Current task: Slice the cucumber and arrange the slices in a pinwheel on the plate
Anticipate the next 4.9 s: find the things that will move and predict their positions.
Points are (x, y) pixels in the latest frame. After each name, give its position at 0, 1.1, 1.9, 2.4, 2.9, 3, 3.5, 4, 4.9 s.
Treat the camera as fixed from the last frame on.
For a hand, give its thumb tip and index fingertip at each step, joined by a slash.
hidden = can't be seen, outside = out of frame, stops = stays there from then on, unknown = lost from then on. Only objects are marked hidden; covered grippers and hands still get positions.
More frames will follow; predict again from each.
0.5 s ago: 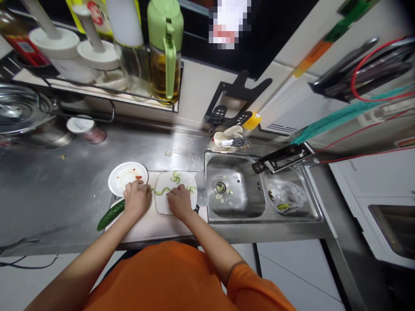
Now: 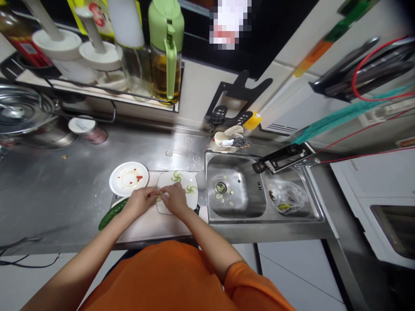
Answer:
left hand: (156, 195)/(158, 195) (161, 190)/(160, 188) (161, 187)/(163, 187) (161, 187)/(163, 188) (161, 187)/(163, 190) (161, 187)/(163, 189) (136, 178)/(138, 177) (136, 178)/(137, 178) (162, 189)/(161, 193)
right hand: (162, 194)/(160, 191) (168, 194)/(167, 192) (169, 191)/(168, 191) (168, 191)/(167, 191) (168, 191)/(167, 192) (168, 191)/(168, 192) (171, 193)/(169, 195) (171, 193)/(169, 195) (168, 190)/(166, 192)

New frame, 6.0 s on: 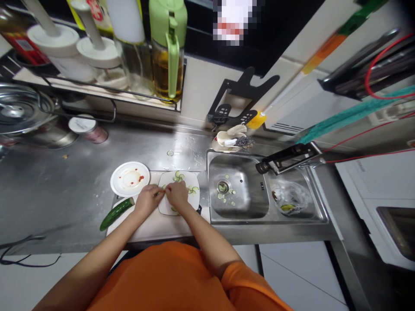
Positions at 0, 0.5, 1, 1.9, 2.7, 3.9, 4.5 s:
left hand: (164, 191)/(164, 193) (163, 191)/(165, 192) (163, 192)/(165, 191) (163, 192)/(165, 191) (139, 182)/(139, 183) (178, 177)/(178, 178) (178, 177)/(179, 177)
right hand: (168, 188)/(167, 191) (169, 189)/(166, 190) (169, 190)/(166, 190) (169, 190)/(166, 190) (172, 191)/(167, 191) (185, 181)/(182, 180) (183, 181)/(179, 178)

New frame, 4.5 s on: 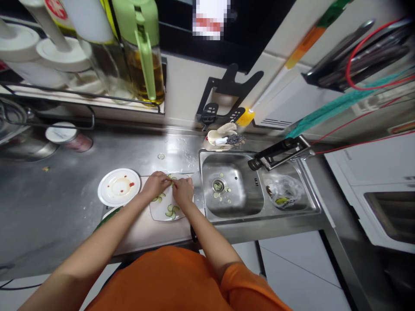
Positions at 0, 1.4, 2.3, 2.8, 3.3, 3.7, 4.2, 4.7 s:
thin toothpick: hidden (176, 188) (172, 196) (174, 201) (166, 198) (174, 197) (183, 205) (189, 201)
left hand: (170, 181)/(171, 181) (144, 184)/(145, 182) (129, 186)/(130, 189) (129, 189)/(128, 191) (130, 189)/(128, 188) (162, 198)/(163, 197) (176, 203)/(176, 204) (177, 200)/(176, 198)
right hand: (175, 184)/(172, 182) (177, 189)/(173, 185) (172, 197)/(168, 194) (174, 200)/(171, 197) (166, 200)/(164, 196) (173, 197)/(170, 194) (182, 204)/(180, 204) (189, 200)/(186, 202)

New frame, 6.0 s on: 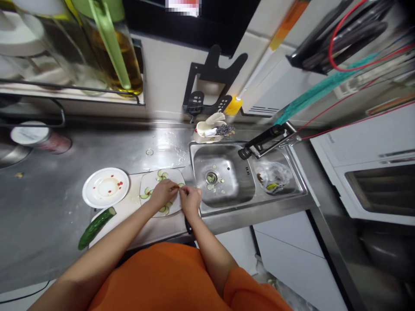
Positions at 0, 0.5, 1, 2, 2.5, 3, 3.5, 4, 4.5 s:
thin toothpick: (183, 189) (183, 190) (181, 194) (170, 203) (169, 205) (171, 205) hidden hidden hidden
left hand: (177, 188)/(178, 188) (177, 188)/(178, 188) (143, 187)/(143, 185) (137, 194)/(137, 194) (161, 207)/(161, 209) (161, 208)/(162, 206) (163, 208)/(164, 209) stops
right hand: (182, 190)/(180, 190) (183, 189)/(181, 190) (181, 192)/(178, 193) (169, 202)/(165, 203) (166, 206)/(163, 207) (170, 205)/(166, 207) stops

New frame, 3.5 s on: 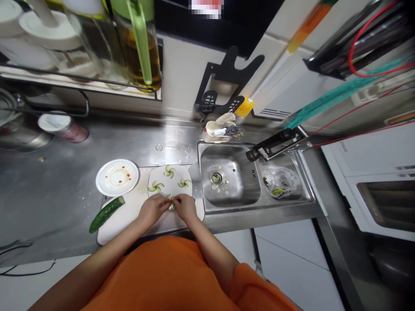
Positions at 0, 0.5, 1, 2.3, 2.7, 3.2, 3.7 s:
square white plate with cucumber pinwheels: (170, 187) (170, 187) (170, 187) (170, 187) (169, 187) (161, 185) (161, 185)
left hand: (169, 202)/(170, 203) (169, 202)/(170, 203) (169, 203)/(169, 203) (156, 200)/(154, 194) (155, 200)/(152, 195) (145, 200)/(143, 193) (144, 200)/(141, 193)
right hand: (174, 200)/(172, 202) (175, 200)/(173, 202) (176, 201)/(173, 202) (194, 193)/(191, 191) (193, 193)/(190, 192) (188, 190)/(186, 189) unknown

